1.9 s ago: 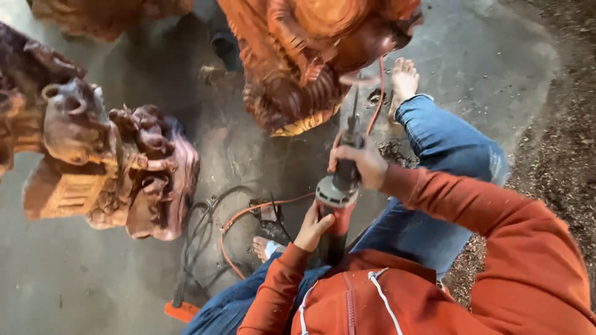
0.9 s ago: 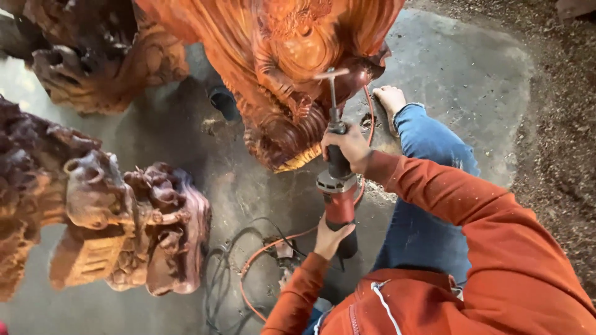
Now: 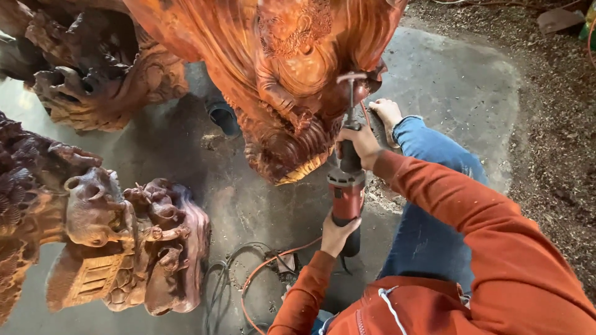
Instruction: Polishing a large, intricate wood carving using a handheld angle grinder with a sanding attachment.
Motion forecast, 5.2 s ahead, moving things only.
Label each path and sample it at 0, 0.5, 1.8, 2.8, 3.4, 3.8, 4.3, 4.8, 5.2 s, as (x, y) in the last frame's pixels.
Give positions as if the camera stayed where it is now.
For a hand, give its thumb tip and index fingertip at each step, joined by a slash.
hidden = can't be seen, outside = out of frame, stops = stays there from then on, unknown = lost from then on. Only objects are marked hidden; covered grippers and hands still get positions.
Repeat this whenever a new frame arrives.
red and black grinder with sanding disc: (346, 177) (321, 182) (287, 180) (276, 169) (284, 167) (285, 175) (282, 174) (280, 177) (280, 178)
left hand: (362, 221)/(348, 209) (321, 231)/(304, 210) (278, 230)/(263, 206) (256, 213)/(234, 199) (263, 210)/(248, 188) (269, 217)/(251, 199) (270, 212)/(250, 203) (274, 213)/(256, 208) (275, 214)/(255, 209)
right hand: (339, 137)/(341, 146) (333, 146)/(331, 149) (310, 139)/(306, 143) (308, 134)/(310, 138) (318, 132)/(316, 137) (316, 140)/(313, 143) (305, 140)/(303, 146) (300, 138)/(297, 141) (299, 142)/(299, 144)

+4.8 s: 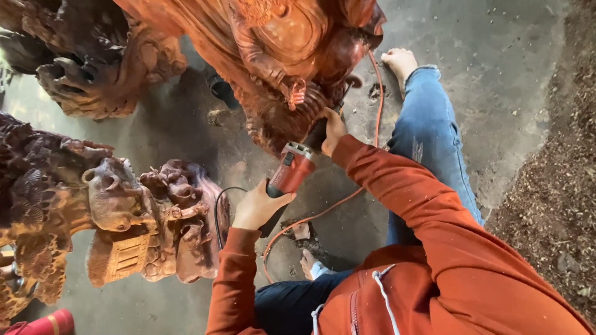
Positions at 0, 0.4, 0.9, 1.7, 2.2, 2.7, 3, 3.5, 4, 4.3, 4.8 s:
red and black grinder with sanding disc: (298, 156) (298, 158) (302, 156) (367, 192) (361, 195) (372, 176) (386, 174) (418, 196) (425, 193) (430, 191) (426, 189)
left hand: (294, 198)/(275, 191) (295, 198)/(274, 193) (300, 197)/(280, 192) (400, 226)/(379, 207) (360, 223)/(356, 222) (408, 286)/(411, 269) (365, 213)/(355, 211) (454, 207)/(433, 190) (467, 204)/(453, 192) (468, 202)/(455, 191) (458, 194)/(445, 181)
right hand: (317, 112)/(315, 114) (317, 116)/(317, 118) (319, 113)/(320, 115) (338, 164)/(344, 166) (342, 174)/(339, 172) (349, 152)/(345, 151) (358, 159)/(356, 154) (380, 175)/(385, 172) (377, 179)/(382, 177) (388, 172)/(390, 170) (384, 166)/(386, 164)

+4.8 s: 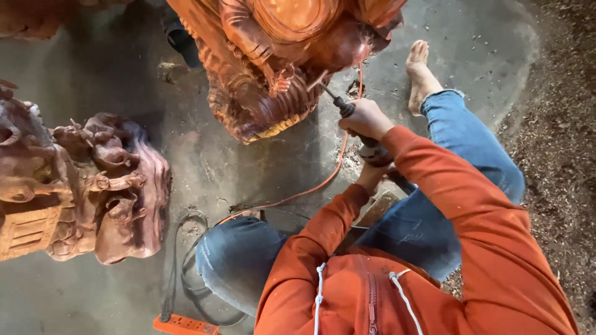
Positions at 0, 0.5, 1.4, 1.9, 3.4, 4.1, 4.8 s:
red and black grinder with sanding disc: (375, 154) (379, 147) (372, 146) (375, 142) (362, 136) (353, 125) (353, 122)
left hand: (400, 162)/(390, 151) (403, 162)/(392, 150) (398, 156)/(388, 148) (399, 152)/(388, 143) (385, 155)/(363, 133) (371, 145)/(350, 125) (377, 137)/(355, 121)
right hand: (343, 126)/(345, 124) (349, 118)/(352, 117) (341, 118)/(344, 116) (342, 111)/(345, 112) (340, 99)/(345, 104) (333, 80)/(337, 84) (325, 80)/(329, 84)

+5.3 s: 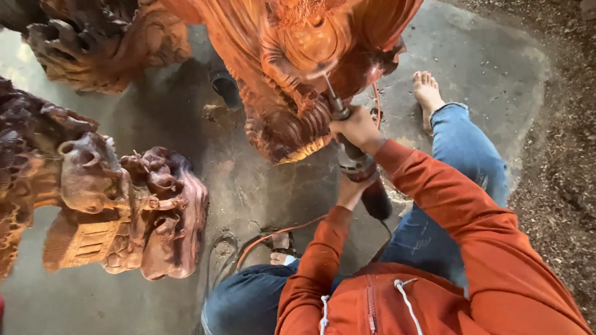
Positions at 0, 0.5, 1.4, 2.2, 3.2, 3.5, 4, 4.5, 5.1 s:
red and black grinder with sanding disc: (357, 165) (350, 159) (259, 155) (255, 161) (296, 211) (300, 210) (270, 200) (273, 196) (276, 202)
left hand: (383, 174)/(360, 155) (373, 171)/(349, 153) (270, 177)/(245, 160) (268, 184)/(244, 164) (311, 227)/(292, 210) (315, 227)/(295, 211) (282, 222)/(261, 210) (282, 221)/(263, 211) (290, 223)/(270, 208)
right hand: (333, 128)/(337, 128) (330, 119)/(332, 120) (271, 113)/(276, 119) (266, 116)/(270, 121) (283, 163)/(288, 168) (297, 164)/(299, 170) (285, 151)/(287, 157) (286, 146)/(289, 151) (285, 148)/(283, 157)

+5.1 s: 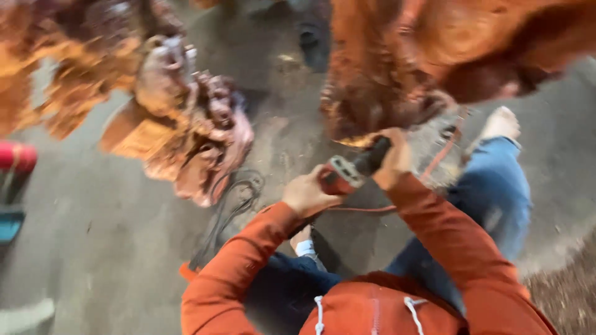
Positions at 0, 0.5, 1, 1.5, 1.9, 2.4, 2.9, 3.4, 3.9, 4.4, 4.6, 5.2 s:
red and black grinder with sanding disc: (345, 173) (338, 166) (347, 174) (347, 175) (351, 165) (358, 183) (358, 189) (354, 214) (353, 217) (348, 223) (342, 233) (330, 198)
left hand: (346, 199)/(332, 174) (339, 195)/(322, 175) (348, 200)/(332, 180) (358, 204)/(341, 182) (363, 185)/(345, 167) (372, 222)/(359, 205) (372, 225)/(358, 212) (369, 248)/(354, 236) (369, 251)/(353, 240) (365, 258)/(348, 247) (362, 276)/(344, 261) (291, 227)/(297, 195)
right hand: (390, 132)/(381, 138) (367, 115)/(370, 123) (381, 125)/(375, 133) (371, 122)/(370, 131) (368, 110)/(367, 115) (347, 137)/(355, 141) (353, 145)/(357, 150) (348, 171)/(352, 171) (345, 176)/(349, 175) (337, 181)/(341, 182) (334, 191)/(338, 193) (357, 185)/(354, 190)

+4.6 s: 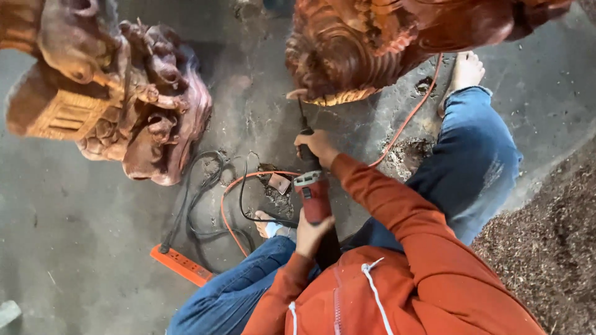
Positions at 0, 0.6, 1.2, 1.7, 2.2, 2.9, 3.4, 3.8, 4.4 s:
red and black grinder with sanding disc: (310, 180) (291, 146) (299, 132) (289, 133) (291, 141) (280, 137) (270, 147) (270, 147) (256, 166)
left hand: (336, 216)/(317, 205) (257, 187)/(256, 151) (266, 167)/(263, 135) (256, 170)/(252, 133) (267, 174)/(258, 147) (258, 181)/(245, 152) (241, 195)/(233, 157) (251, 196)/(235, 166) (235, 223)/(220, 187)
right hand: (295, 138)/(299, 140) (318, 126)/(315, 132) (328, 116)/(327, 121) (318, 118)/(316, 123) (315, 130)/(308, 131) (301, 117)/(299, 122) (293, 124)/(294, 129) (288, 124)/(288, 128) (275, 136)/(278, 139)

